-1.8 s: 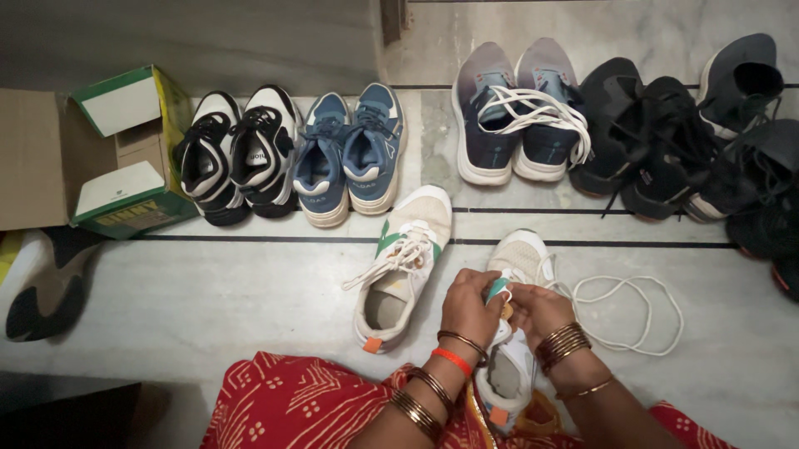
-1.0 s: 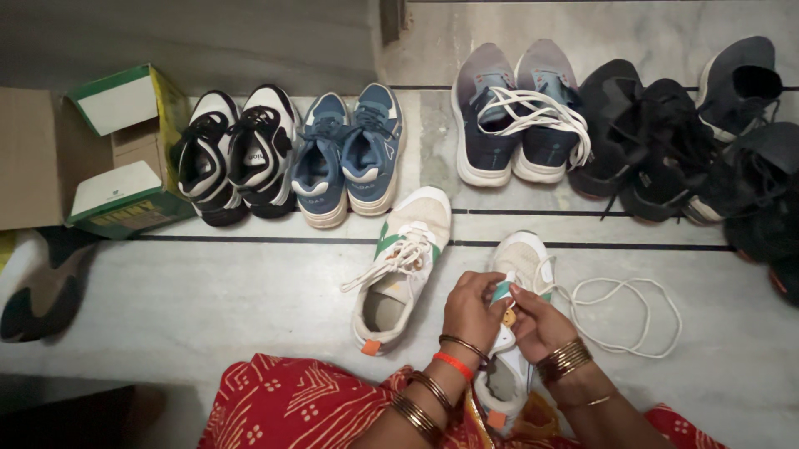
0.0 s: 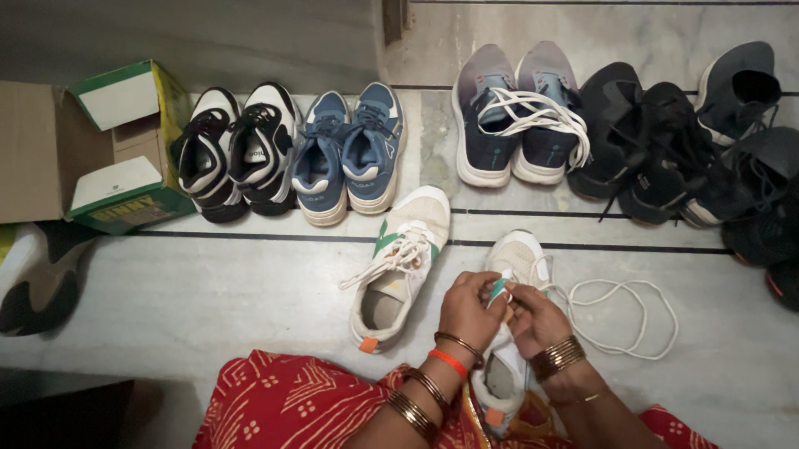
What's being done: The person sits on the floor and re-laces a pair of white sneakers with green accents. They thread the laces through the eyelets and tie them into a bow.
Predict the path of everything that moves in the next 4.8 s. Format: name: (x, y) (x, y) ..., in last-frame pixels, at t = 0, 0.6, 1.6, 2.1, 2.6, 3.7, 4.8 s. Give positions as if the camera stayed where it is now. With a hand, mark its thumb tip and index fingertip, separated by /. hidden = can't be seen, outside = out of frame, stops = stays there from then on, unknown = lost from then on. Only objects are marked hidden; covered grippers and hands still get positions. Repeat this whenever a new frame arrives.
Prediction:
left hand: (507, 297)/(499, 279) (499, 297)/(493, 287) (495, 281)/(495, 279) (494, 284)/(495, 277) (494, 282)/(494, 277) (502, 281)/(502, 276) (491, 259)/(488, 258)
right hand: (516, 287)/(510, 285) (504, 290)/(501, 287) (501, 290)/(505, 285) (506, 289)/(513, 287) (506, 286)/(512, 281) (511, 283)/(511, 282) (516, 288)/(507, 270)

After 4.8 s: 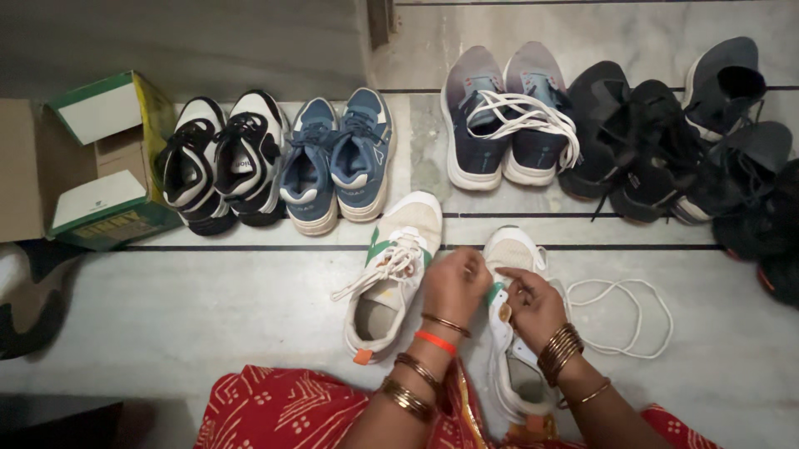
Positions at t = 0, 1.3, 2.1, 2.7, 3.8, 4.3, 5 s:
white sneaker with green accents: (513, 331) (510, 331) (519, 339) (520, 338) (524, 334) (525, 334) (537, 335)
white shoelace: (612, 306) (611, 308) (618, 307) (619, 307) (627, 307) (626, 307) (633, 309)
left hand: (482, 265)/(479, 263) (512, 298)/(500, 280) (525, 312)/(502, 280) (521, 306)/(510, 285) (512, 301)/(509, 285) (501, 294)/(503, 283) (527, 289)/(527, 280)
right hand: (508, 292)/(498, 274) (511, 291)/(507, 285) (526, 297)/(516, 309) (528, 298)/(516, 296) (521, 297)/(521, 293) (511, 300)/(522, 291) (534, 292)/(528, 288)

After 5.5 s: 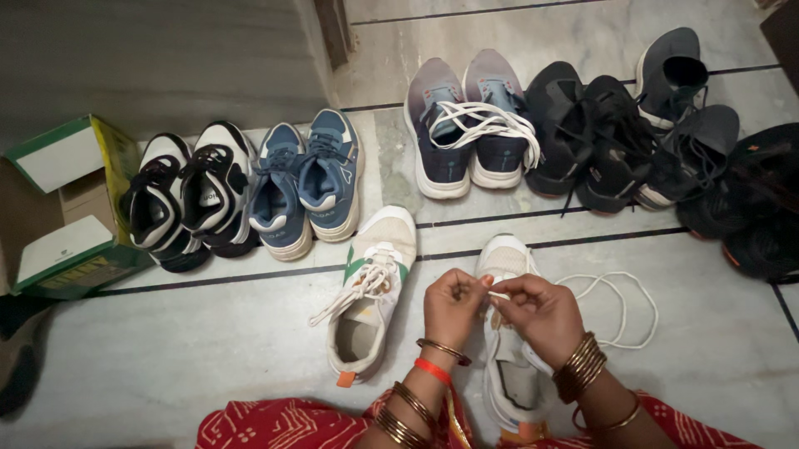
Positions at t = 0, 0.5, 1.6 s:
white sneaker with green accents: (509, 337) (509, 337) (526, 336)
white shoelace: (598, 301) (601, 300) (628, 288)
left hand: (489, 279)/(480, 293) (462, 265)/(466, 272) (495, 334)/(496, 291)
right hand: (496, 303)/(494, 291) (509, 295)/(505, 288) (559, 317)/(567, 315)

